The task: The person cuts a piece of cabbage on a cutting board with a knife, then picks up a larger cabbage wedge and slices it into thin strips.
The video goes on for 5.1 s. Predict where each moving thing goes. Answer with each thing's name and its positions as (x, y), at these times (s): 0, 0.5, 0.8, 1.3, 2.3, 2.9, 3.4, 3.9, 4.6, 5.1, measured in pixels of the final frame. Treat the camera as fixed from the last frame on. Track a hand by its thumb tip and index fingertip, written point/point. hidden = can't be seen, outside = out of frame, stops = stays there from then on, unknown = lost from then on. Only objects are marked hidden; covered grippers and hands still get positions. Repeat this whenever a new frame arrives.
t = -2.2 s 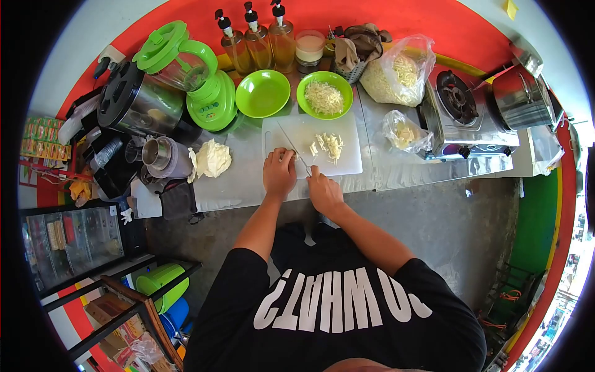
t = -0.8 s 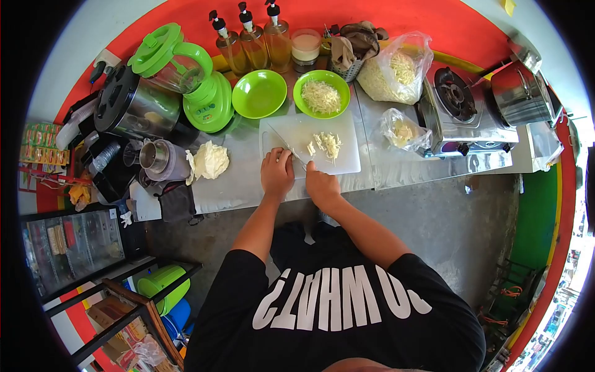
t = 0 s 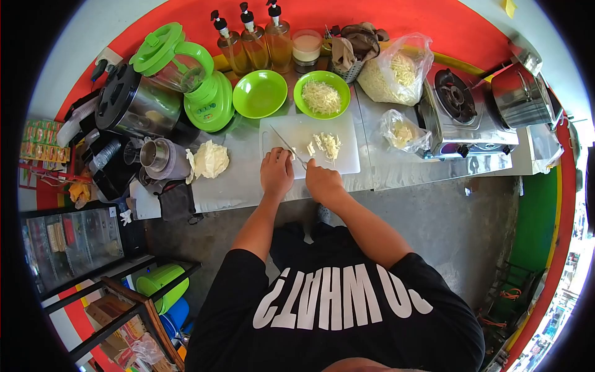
kitchen knife: (294, 153) (292, 155) (290, 154) (327, 166) (321, 156) (298, 154) stops
right hand: (312, 178)/(315, 170) (310, 179)/(313, 172) (309, 178)/(311, 171) (333, 184)/(339, 181) (325, 180)/(333, 183) (302, 180)/(313, 182) (302, 179)/(310, 179) (306, 185)/(308, 180) (305, 182)/(309, 175) (303, 187)/(308, 179)

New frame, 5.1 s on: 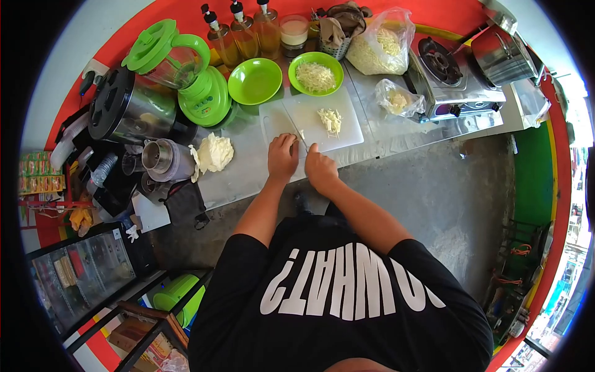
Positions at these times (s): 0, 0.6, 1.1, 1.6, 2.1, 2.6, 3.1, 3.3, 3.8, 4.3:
kitchen knife: (298, 132) (295, 128) (294, 134) (295, 138) (293, 131) (291, 129) (292, 133) (292, 131) (296, 134) (317, 136)
right hand: (312, 164)/(315, 155) (310, 154)/(314, 148) (308, 158)/(312, 152) (309, 161)/(312, 154) (306, 156)/(310, 149) (307, 156)/(309, 147) (309, 161)/(311, 152) (311, 159)/(313, 152) (314, 163)/(317, 153) (329, 159)/(335, 155)

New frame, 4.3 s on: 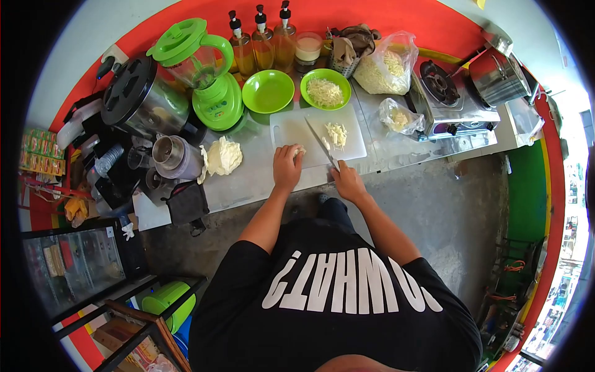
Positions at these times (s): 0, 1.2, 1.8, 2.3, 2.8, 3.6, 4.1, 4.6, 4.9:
kitchen knife: (324, 148) (322, 157) (319, 155) (313, 152) (311, 152) (307, 147) (305, 146) (304, 144) (307, 150)
right hand: (334, 170)/(340, 167) (334, 178)/(340, 177) (329, 175)/(339, 173) (323, 174)/(332, 171) (320, 174)/(329, 173) (317, 171)/(326, 169) (315, 169)/(323, 168) (313, 166)/(321, 166) (316, 174)/(324, 173)

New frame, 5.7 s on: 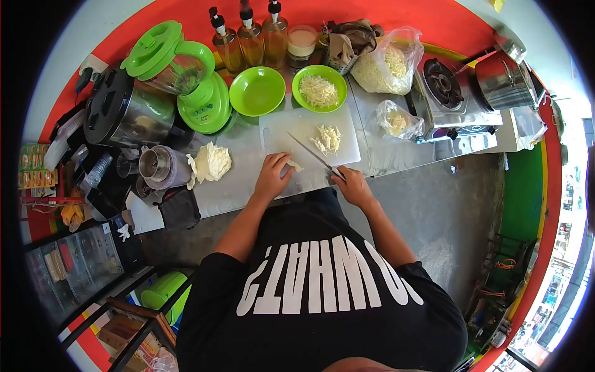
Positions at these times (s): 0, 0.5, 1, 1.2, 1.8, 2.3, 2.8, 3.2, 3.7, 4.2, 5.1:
kitchen knife: (319, 158) (311, 165) (304, 162) (302, 161) (297, 158) (293, 157) (292, 154) (291, 156) (290, 154) stops
small cabbage piece: (294, 166) (294, 167) (288, 156) (289, 155) (290, 156) (287, 155) (287, 157) (287, 156) (284, 157) stops
left hand: (293, 169)/(291, 157) (286, 179)/(295, 167) (286, 174)/(290, 156) (286, 174)/(290, 157) stops
right hand: (333, 177)/(339, 175) (326, 184)/(331, 181) (317, 184)/(325, 178) (316, 183)/(324, 178) (314, 183)/(317, 174) (309, 186)/(311, 180) (307, 183)/(310, 177) (306, 182)/(309, 177) (303, 178)/(306, 171) stops

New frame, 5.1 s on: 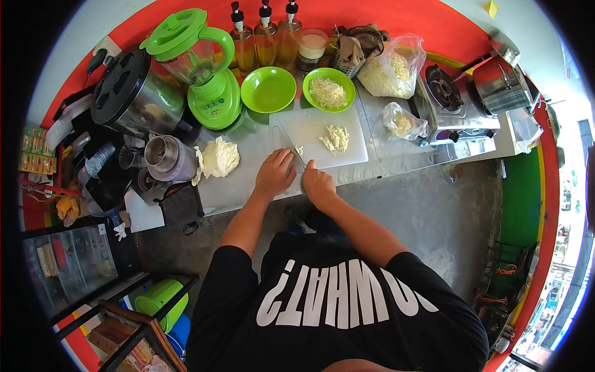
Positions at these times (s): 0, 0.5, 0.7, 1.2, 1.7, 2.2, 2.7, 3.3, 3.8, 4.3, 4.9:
kitchen knife: (297, 152) (293, 143) (295, 149) (295, 153) (297, 153) (295, 148) (294, 148) (295, 150) (328, 145) (332, 154) (331, 148)
small cabbage piece: (292, 154) (292, 152) (291, 153) (292, 154) (292, 153) (291, 153) (291, 153) (292, 153) (294, 151) (309, 156) (318, 147)
left hand: (292, 168)/(293, 155) (292, 168)/(292, 155) (292, 168)/(292, 155) (291, 167)/(293, 154) (291, 168)/(293, 154) (291, 167)/(293, 154) (292, 167)/(293, 154) (292, 167)/(293, 154) (294, 167)/(297, 154) (310, 158)/(311, 156) (320, 149)/(318, 148)
right hand: (310, 177)/(313, 171) (307, 169)/(310, 161) (309, 176)/(312, 170) (309, 179)/(313, 172) (312, 179)/(315, 171) (310, 177)/(314, 170) (308, 177)/(311, 170) (312, 177)/(314, 170) (345, 175)/(346, 167) (355, 177)/(354, 170) (346, 171)/(351, 167)

